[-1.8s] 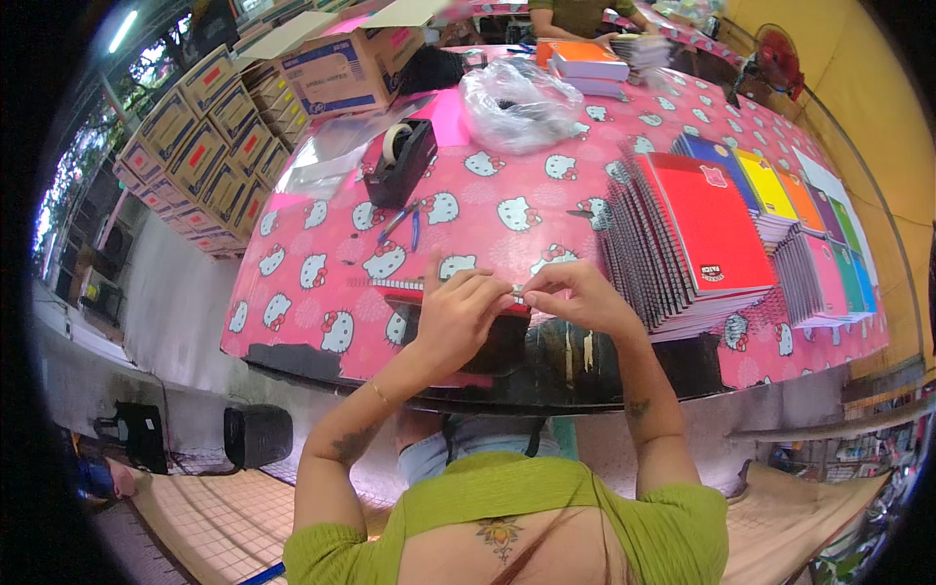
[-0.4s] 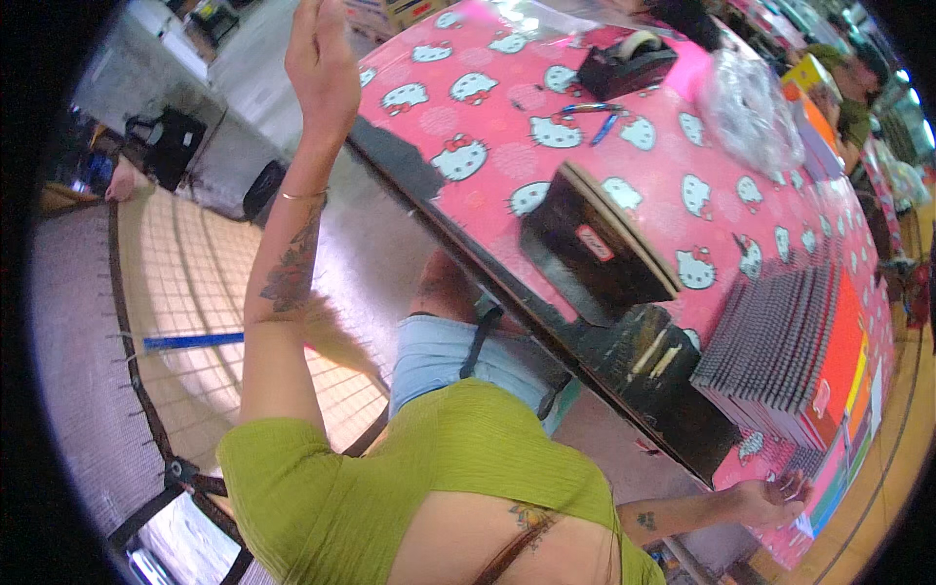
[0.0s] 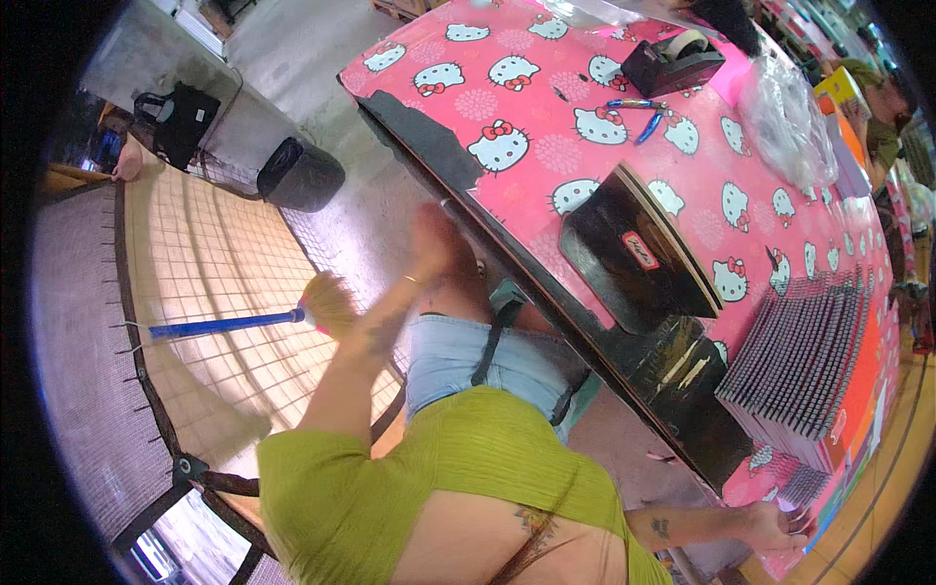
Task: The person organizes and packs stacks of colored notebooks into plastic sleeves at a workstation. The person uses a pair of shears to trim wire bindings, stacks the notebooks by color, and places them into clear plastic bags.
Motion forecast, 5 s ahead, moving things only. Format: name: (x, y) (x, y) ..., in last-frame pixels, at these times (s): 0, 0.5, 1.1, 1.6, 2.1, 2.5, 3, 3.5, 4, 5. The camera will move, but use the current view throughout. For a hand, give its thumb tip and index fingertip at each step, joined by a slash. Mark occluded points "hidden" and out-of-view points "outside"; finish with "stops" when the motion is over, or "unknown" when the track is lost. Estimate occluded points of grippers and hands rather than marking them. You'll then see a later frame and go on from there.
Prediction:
black metal bookend stand: (638, 254) (638, 254) (638, 254) (638, 254) (638, 254) (638, 254) (632, 249) outside (640, 7) (655, 10)
blue-handled wire cutters: (645, 114) (645, 114) (645, 114) (645, 114) (645, 114) (645, 114) (645, 114) (645, 114) (645, 114) (674, 162)
left hand: (449, 225)/(439, 209) (459, 296)/(463, 276) (413, 253)/(435, 252) (459, 249)/(454, 231) (394, 232)/(386, 224) (512, 300)/(545, 313) (619, 182)/(643, 160) outside (625, 2)/outside (664, 177)/(672, 162)
right hand: (808, 541)/(819, 523) (772, 570)/(787, 552) (794, 533)/(805, 514) (790, 507)/(800, 472) (646, 407)/(645, 378) (449, 315)/(450, 273) (788, 550)/(805, 534) (794, 431)/(787, 419) (788, 428)/(781, 416) unknown

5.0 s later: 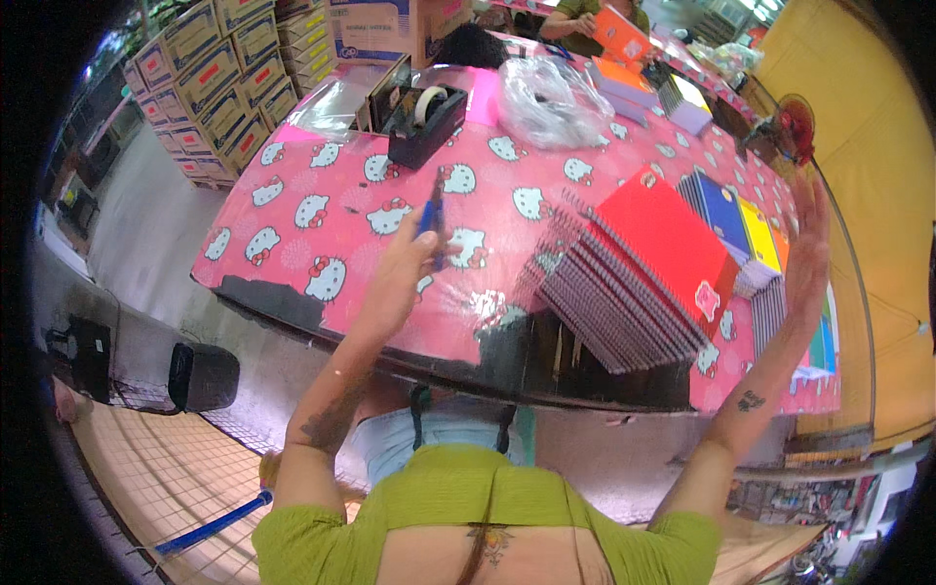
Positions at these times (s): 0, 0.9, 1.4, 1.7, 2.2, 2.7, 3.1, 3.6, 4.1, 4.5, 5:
blue-handled wire cutters: (433, 216) (580, 282) (580, 271) (576, 273) (578, 275) (574, 275) (568, 282) (570, 283) (565, 288) (560, 292) (558, 295)
left hand: (431, 233)/(439, 215) (584, 254)/(596, 275) (586, 251)/(593, 271) (572, 250)/(588, 271) (583, 261)/(592, 277) (576, 249)/(585, 270) (567, 258)/(578, 278) (570, 257)/(581, 278) (562, 269)/(571, 288) (563, 275)/(568, 295) (565, 279)/(568, 297)
right hand: (787, 228)/(797, 175) (570, 202)/(577, 185) (576, 193)/(583, 180) (575, 206)/(576, 192) (579, 197)/(576, 185) (568, 209)/(584, 203) (564, 213)/(581, 202) (566, 210)/(585, 200) (552, 210)/(569, 201) stops

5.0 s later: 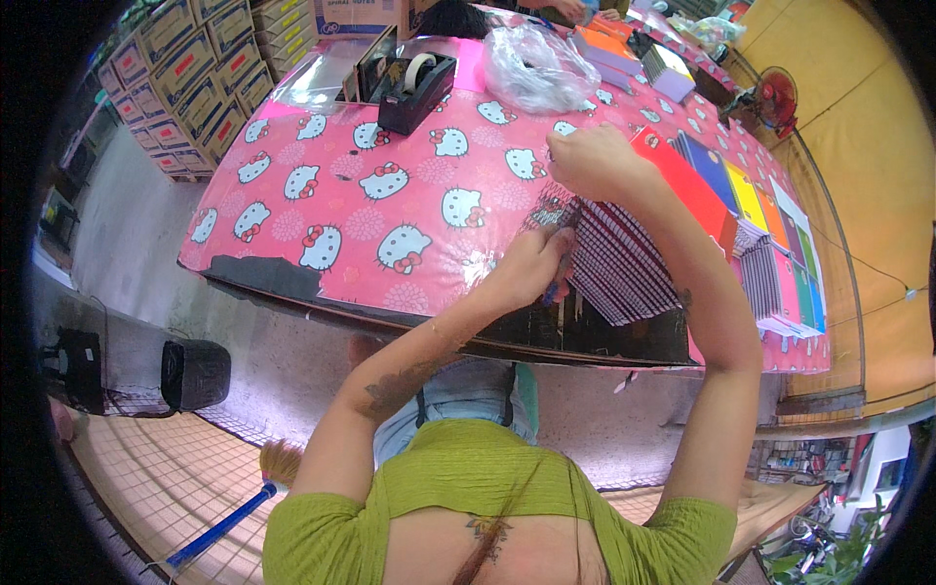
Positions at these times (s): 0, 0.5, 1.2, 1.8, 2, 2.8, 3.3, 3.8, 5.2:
blue-handled wire cutters: (562, 249) (560, 253) (556, 250) (554, 258) (553, 260) (547, 270) (545, 274) stops
left hand: (568, 232)/(571, 250) (567, 239)/(569, 254) (559, 231)/(563, 247) (561, 241)/(564, 258) (552, 238)/(557, 254) (552, 251)/(554, 267) (548, 256)/(551, 273) (546, 256)/(549, 273) (540, 249)/(543, 269)
right hand: (556, 167)/(570, 162) (552, 181)/(563, 169) (553, 193)/(557, 185) (548, 187)/(552, 187) (545, 189)/(550, 192) (536, 194)/(539, 194) (537, 205)/(538, 203) (527, 206)/(528, 206) (530, 211)/(533, 210)

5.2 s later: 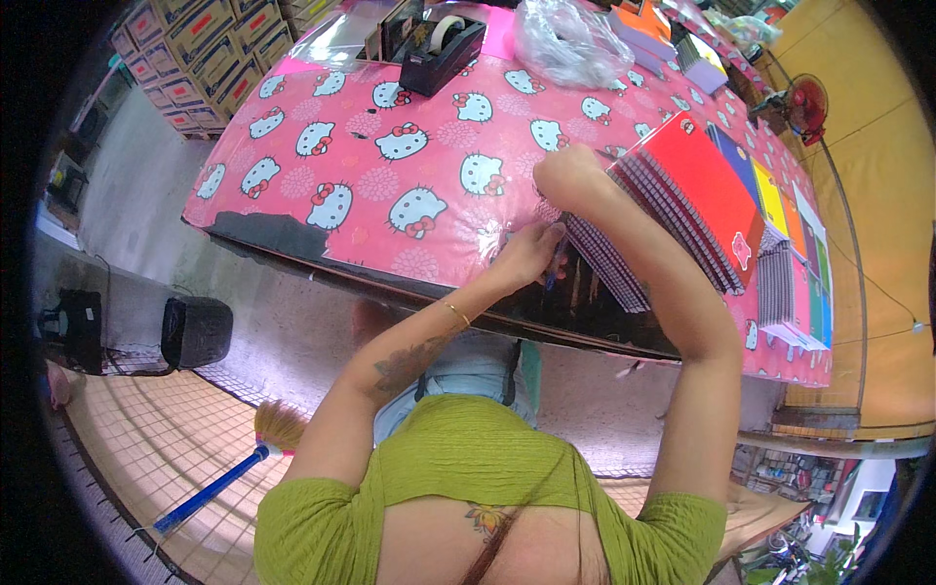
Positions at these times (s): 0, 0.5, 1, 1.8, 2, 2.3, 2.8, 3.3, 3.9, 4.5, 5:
blue-handled wire cutters: (557, 252) (555, 256) (552, 259) (553, 260) (553, 259) (549, 261) (552, 260) (471, 201) (397, 187) (559, 194) (596, 193)
left hand: (560, 225)/(561, 246) (559, 230)/(559, 249) (555, 230)/(557, 251) (555, 234)/(558, 257) (554, 231)/(559, 253) (551, 234)/(554, 255) (555, 227)/(561, 249) (470, 179)/(479, 196) (388, 174)/(402, 183) (539, 195)/(556, 190) (592, 189)/(602, 178)
right hand: (553, 185)/(556, 185) (546, 190)/(547, 188) (547, 194)/(544, 190) (537, 195)/(538, 191) (537, 196)/(538, 193) (535, 195)/(536, 193) (535, 196)/(536, 195) (477, 131)/(481, 119) (579, 54)/(552, 47) (668, 186)/(687, 167) (654, 177)/(663, 169)

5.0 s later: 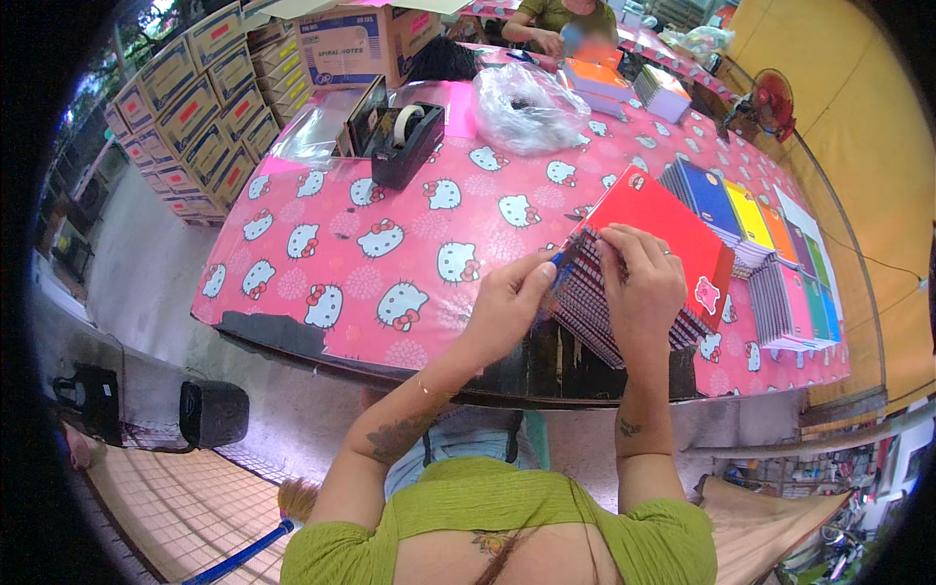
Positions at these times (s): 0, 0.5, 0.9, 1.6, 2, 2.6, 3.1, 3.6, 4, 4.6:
blue-handled wire cutters: (554, 271) (554, 285) (553, 290) (544, 292) (544, 303) (539, 290) (534, 287) (505, 286) (524, 312) (529, 306)
left hand: (548, 270)/(560, 254) (540, 276)/(559, 269) (536, 277)/(558, 274) (531, 273)/(550, 286) (529, 289)/(547, 292) (537, 293)/(537, 275) (544, 299)/(542, 267) (492, 285)/(505, 279) (512, 301)/(527, 301) (524, 295)/(538, 298)

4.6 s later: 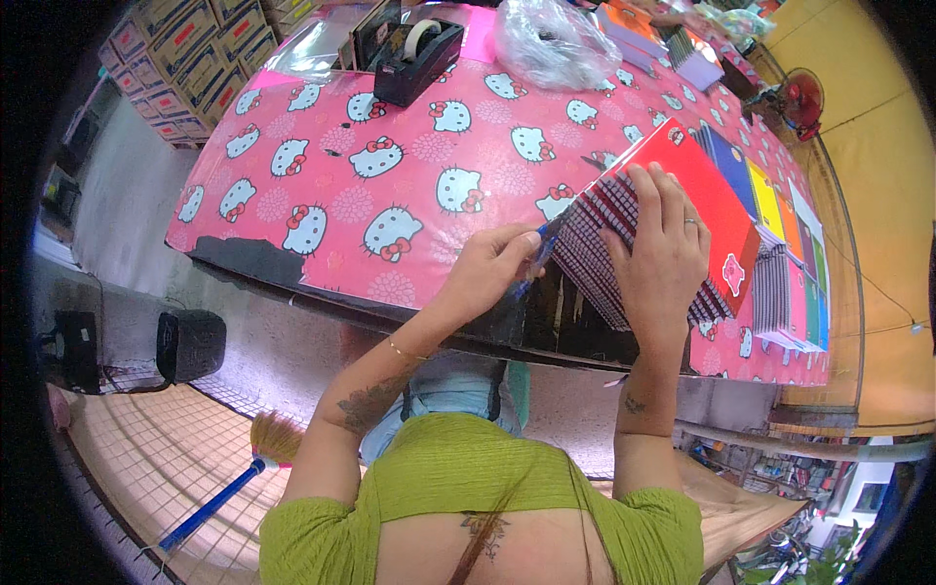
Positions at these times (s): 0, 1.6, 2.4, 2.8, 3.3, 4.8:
blue-handled wire cutters: (538, 249) (535, 264) (533, 256) (533, 268) (533, 270) (522, 278)
left hand: (535, 235)/(548, 241) (532, 244)/(536, 252) (528, 250)/(531, 263) (524, 244)/(532, 264) (527, 253)/(537, 253) (520, 254)/(519, 271)

